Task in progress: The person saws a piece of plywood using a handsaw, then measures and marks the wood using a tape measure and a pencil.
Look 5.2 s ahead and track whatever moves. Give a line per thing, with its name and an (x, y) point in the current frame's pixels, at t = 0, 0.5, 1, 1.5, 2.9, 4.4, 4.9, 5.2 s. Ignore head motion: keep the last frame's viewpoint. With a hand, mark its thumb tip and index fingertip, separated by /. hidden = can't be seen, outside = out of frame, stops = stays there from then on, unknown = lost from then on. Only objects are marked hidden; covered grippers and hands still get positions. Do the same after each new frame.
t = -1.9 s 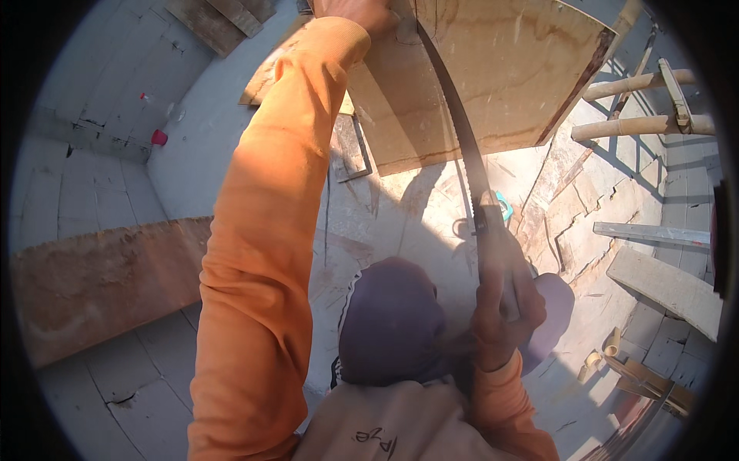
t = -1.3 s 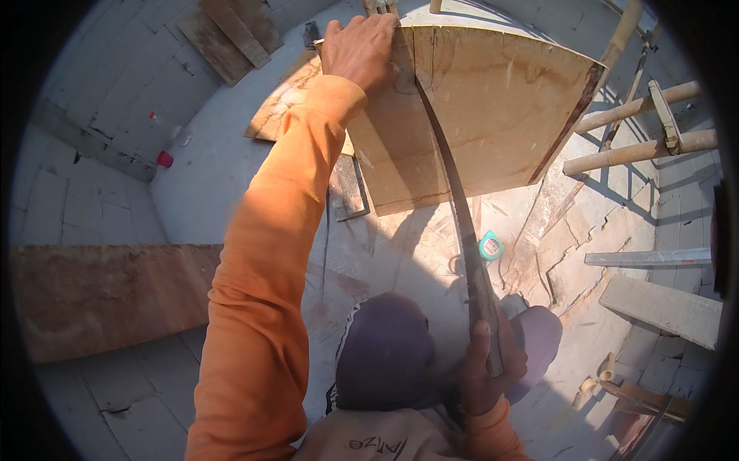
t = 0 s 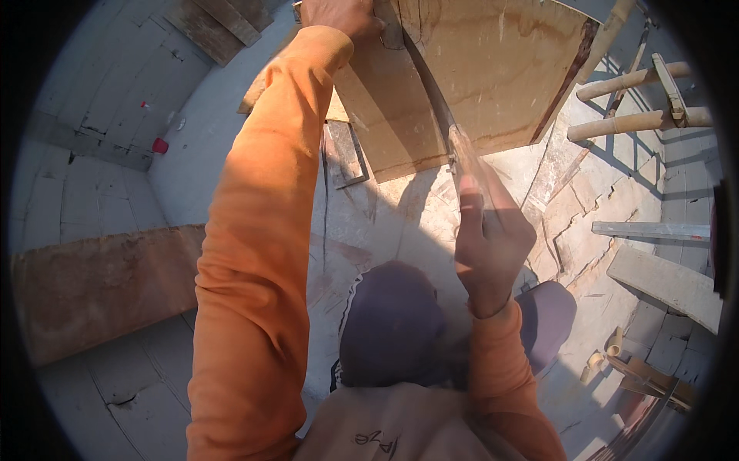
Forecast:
curved handsaw with wooden handle: (450, 129) (454, 152) (490, 207) (564, 167) (495, 127) (500, 113) (511, 154) (498, 60)
marked plywood sheet: (468, 81) (462, 82) (468, 79) (478, 83) (489, 80) (490, 80) (494, 81) (502, 70)
left hand: (372, 20)/outside (370, 14)/outside (362, 11)/outside (395, 13)/outside (397, 10)/outside (398, 16)/outside (396, 9)/outside (397, 9)/outside
right hand: (468, 195)/(482, 173) (470, 199)/(484, 174) (520, 324)/(531, 295) (569, 302)/(569, 267) (492, 217)/(525, 184) (508, 200)/(531, 172) (514, 225)/(537, 199) (510, 130)/(530, 100)

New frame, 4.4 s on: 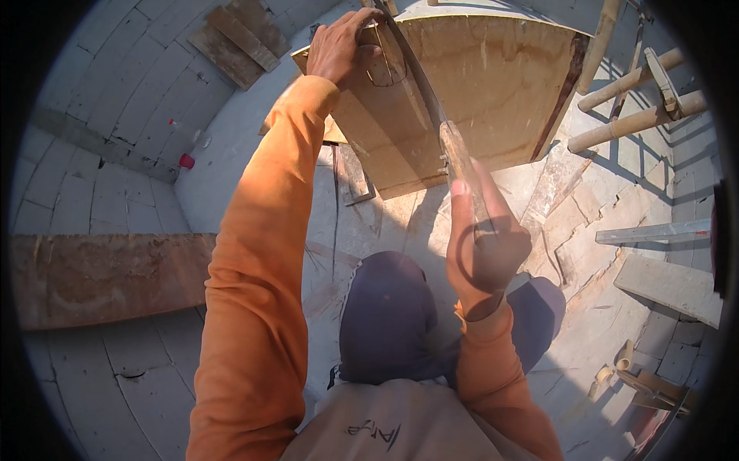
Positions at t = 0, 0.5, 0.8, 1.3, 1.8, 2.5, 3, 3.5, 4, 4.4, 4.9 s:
curved handsaw with wooden handle: (442, 124) (454, 157) (431, 81) (429, 85) (426, 87) (422, 63) (418, 53) (420, 45) (422, 38) (406, 47) (415, 59)
marked plywood sheet: (460, 98) (464, 98) (471, 87) (468, 95) (466, 95) (479, 71) (486, 67) (501, 68) (508, 61) (483, 70) (479, 73)
left hand: (375, 51)/(378, 22) (374, 45)/(372, 16) (375, 45)/(368, 19) (375, 47)/(370, 25) (386, 48)/(380, 25) (373, 40)/(374, 29) (373, 39)/(369, 35) (384, 38)/(376, 33) (382, 42)/(377, 34) (378, 39)/(372, 28) (376, 40)/(371, 33)
right hand: (456, 197)/(476, 170) (463, 217)/(482, 193) (446, 136)/(465, 108) (446, 153)/(461, 128) (432, 141)/(448, 119) (439, 121)/(456, 99) (433, 104)/(447, 85) (437, 89)/(448, 75) (435, 79)/(445, 64) (422, 86)/(432, 67) (430, 103)/(443, 84)

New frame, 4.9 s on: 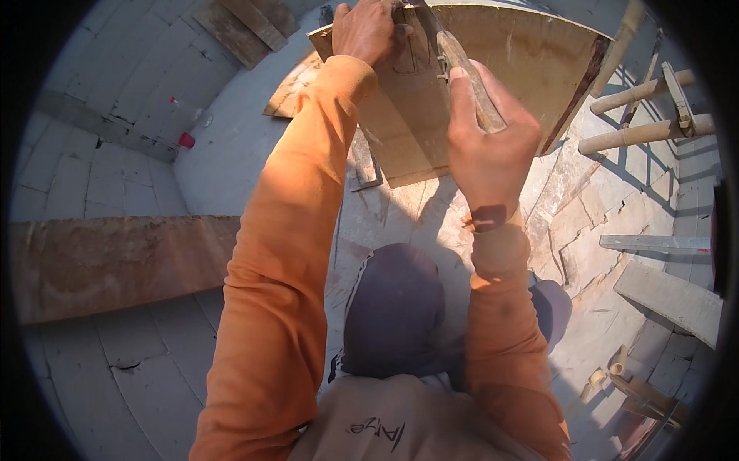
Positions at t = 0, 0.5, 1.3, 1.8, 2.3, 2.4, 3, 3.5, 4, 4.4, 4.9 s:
curved handsaw with wooden handle: (445, 46) (441, 43) (464, 173) (470, 169) (470, 170) (466, 133) (439, 44) (438, 45) (450, 62) (462, 144) (464, 145)
marked plywood sheet: (499, 67) (495, 67) (470, 91) (471, 87) (473, 86) (474, 87) (494, 67) (496, 66) (497, 77) (470, 88) (474, 88)
right hand: (458, 94)/(471, 75) (461, 89)/(472, 69) (479, 241)/(493, 213) (485, 245)/(497, 222) (484, 247)/(495, 220) (480, 181)/(491, 154) (462, 110)/(472, 90) (463, 106)/(474, 83) (464, 116)/(477, 98) (480, 195)/(488, 173) (476, 197)/(486, 173)

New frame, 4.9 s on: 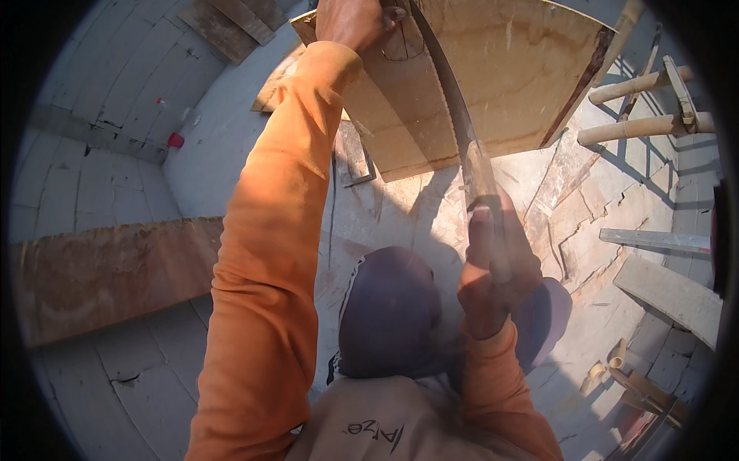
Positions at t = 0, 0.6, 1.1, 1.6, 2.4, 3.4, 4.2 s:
curved handsaw with wooden handle: (470, 144) (449, 45) (457, 72) (459, 81) (474, 168) (470, 160) (447, 53)
marked plywood sheet: (479, 81) (507, 66) (491, 77) (491, 79) (475, 82) (476, 83) (499, 70)
right hand: (482, 201)/(493, 175) (467, 105)/(478, 87) (470, 131)/(483, 107) (466, 134)/(480, 111) (484, 237)/(497, 213) (485, 231)/(497, 204) (472, 119)/(481, 98)

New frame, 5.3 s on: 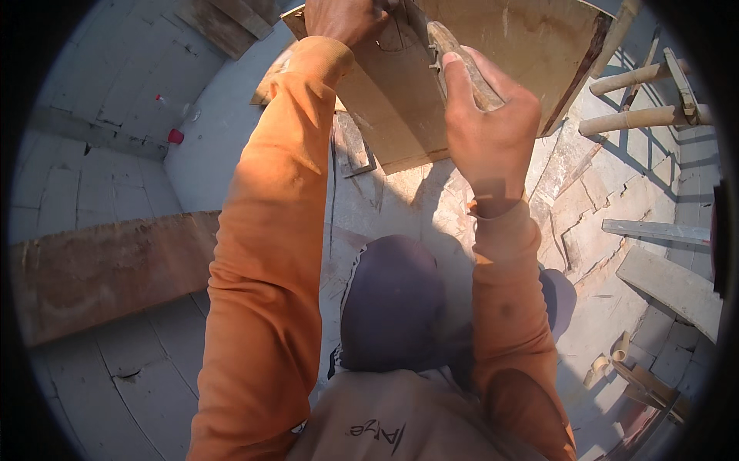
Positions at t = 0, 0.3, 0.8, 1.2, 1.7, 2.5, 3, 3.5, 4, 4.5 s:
curved handsaw with wooden handle: (438, 37) (462, 168) (464, 177) (463, 162) (452, 152) (437, 50) (441, 56) (435, 57) (455, 82) (451, 93)
marked plywood sheet: (499, 51) (460, 69) (457, 67) (467, 72) (456, 62) (477, 57) (479, 62) (472, 58) (486, 69) (473, 70)
right hand: (459, 98)/(468, 74) (478, 228)/(491, 202) (483, 218)/(493, 193) (479, 241)/(495, 214) (472, 230)/(487, 203) (466, 96)/(474, 80) (464, 99)/(471, 85) (463, 109)/(472, 94) (475, 121)/(483, 108) (479, 142)/(489, 126)

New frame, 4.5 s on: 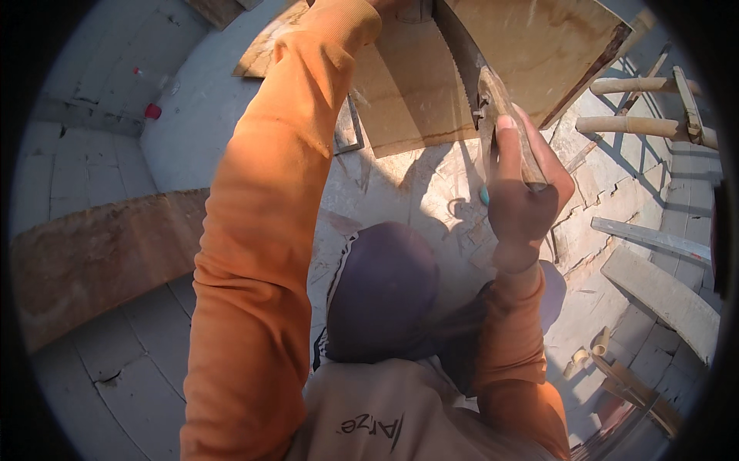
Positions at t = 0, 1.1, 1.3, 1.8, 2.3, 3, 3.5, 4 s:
curved handsaw with wooden handle: (484, 78) (502, 121) (487, 111) (474, 133) (476, 106) (470, 26) outside outside
marked plywood sheet: (501, 58) (496, 57) (497, 55) (492, 54) (488, 53) (493, 52) (515, 28) (522, 24)
right hand: (510, 136)/(518, 120) (509, 226)/(531, 198) (488, 212)/(513, 188) (476, 231)/(502, 206) (486, 191)/(512, 165) (478, 105)/(499, 78) (479, 52)/(499, 29) (482, 52)/(500, 26)

